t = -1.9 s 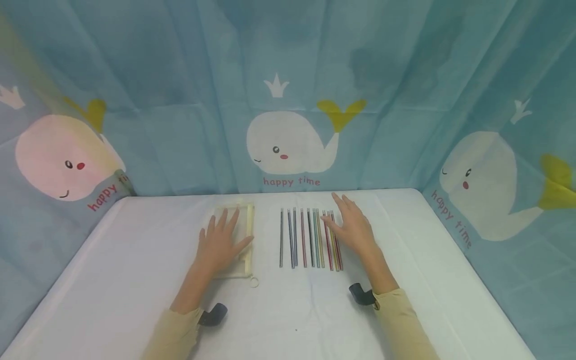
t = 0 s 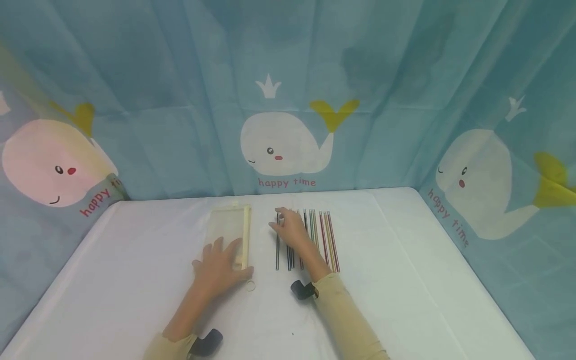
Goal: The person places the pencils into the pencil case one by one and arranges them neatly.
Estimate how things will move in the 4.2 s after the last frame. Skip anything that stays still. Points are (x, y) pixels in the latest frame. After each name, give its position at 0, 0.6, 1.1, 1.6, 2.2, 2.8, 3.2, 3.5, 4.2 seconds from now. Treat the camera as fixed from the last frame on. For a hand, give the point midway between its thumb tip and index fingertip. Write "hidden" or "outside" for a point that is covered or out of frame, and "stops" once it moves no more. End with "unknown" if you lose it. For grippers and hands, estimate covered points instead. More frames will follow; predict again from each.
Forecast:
right hand: (266, 217) (264, 225) (265, 233) (267, 232) (271, 229) (270, 227) (268, 227) (266, 227) (260, 230)

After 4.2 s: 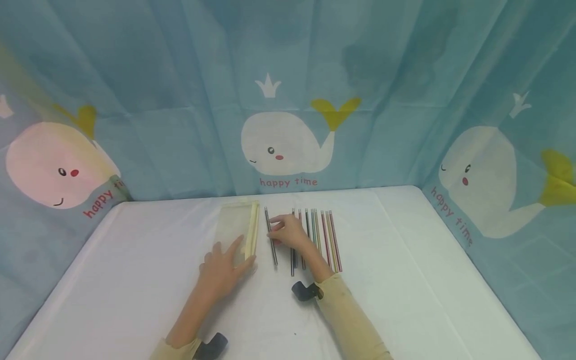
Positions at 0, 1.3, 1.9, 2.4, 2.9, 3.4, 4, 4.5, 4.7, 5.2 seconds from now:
black striped pencil: (271, 238) (257, 236) (250, 237) (243, 236) (233, 237) stops
right hand: (262, 229) (248, 228) (244, 225) (243, 226) (250, 228) (262, 226) (277, 220) (281, 222) (279, 224) (277, 227)

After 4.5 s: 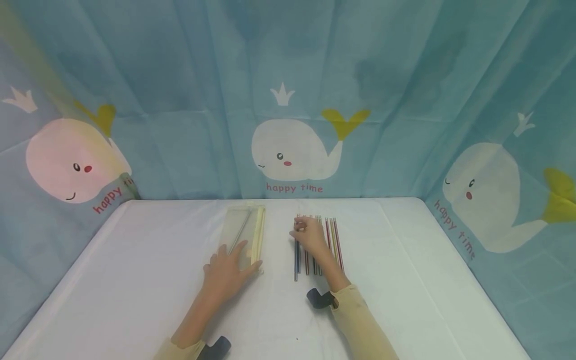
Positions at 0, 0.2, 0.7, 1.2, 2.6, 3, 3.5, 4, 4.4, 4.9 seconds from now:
dark blue striped pencil: (295, 250) (295, 250) (293, 250) (288, 251) (287, 249) (288, 248) (287, 245) (285, 246) (280, 248) (276, 247)
right hand: (286, 227) (285, 228) (283, 231) (278, 237) (279, 240) (278, 239) (277, 238) (276, 237) (272, 240) (269, 238)

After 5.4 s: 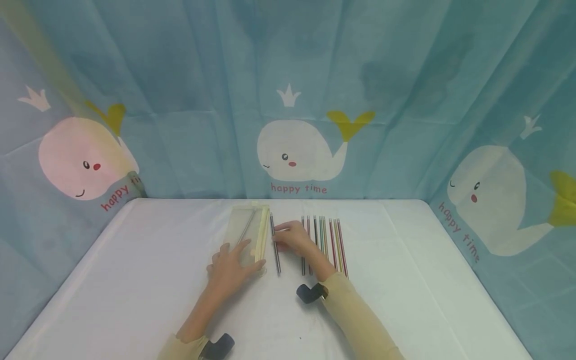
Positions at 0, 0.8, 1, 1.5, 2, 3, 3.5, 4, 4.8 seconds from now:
dark blue striped pencil: (275, 244) (264, 241) (262, 241) (255, 240) (248, 239) hidden hidden hidden hidden
right hand: (267, 236) (257, 230) (255, 230) (253, 233) (256, 230) (283, 229) (290, 230) (290, 231) (286, 238)

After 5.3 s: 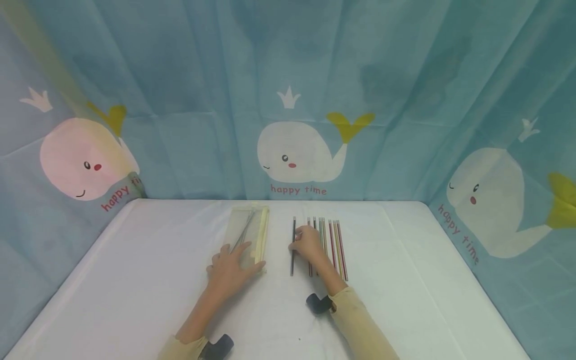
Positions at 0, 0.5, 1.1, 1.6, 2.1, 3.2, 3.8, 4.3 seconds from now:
blue striped pencil: (293, 246) (292, 245) (288, 244) (282, 246) (273, 242) (258, 241) (251, 241) (245, 240)
right hand: (287, 240) (285, 239) (281, 238) (274, 241) (266, 237) (255, 232) (254, 229) (258, 227)

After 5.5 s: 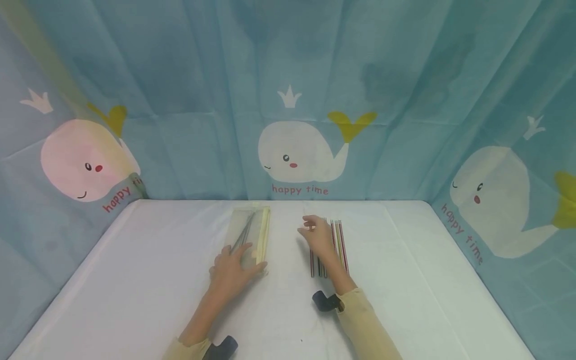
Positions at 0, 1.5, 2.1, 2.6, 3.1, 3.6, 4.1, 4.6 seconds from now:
red striped pencil: (311, 248) (302, 248) (302, 247) (301, 247) (295, 248) (286, 247) (276, 245) (270, 242)
right hand: (296, 224) (295, 238) (295, 237) (294, 237) (288, 237) (277, 237) (267, 235) (260, 232)

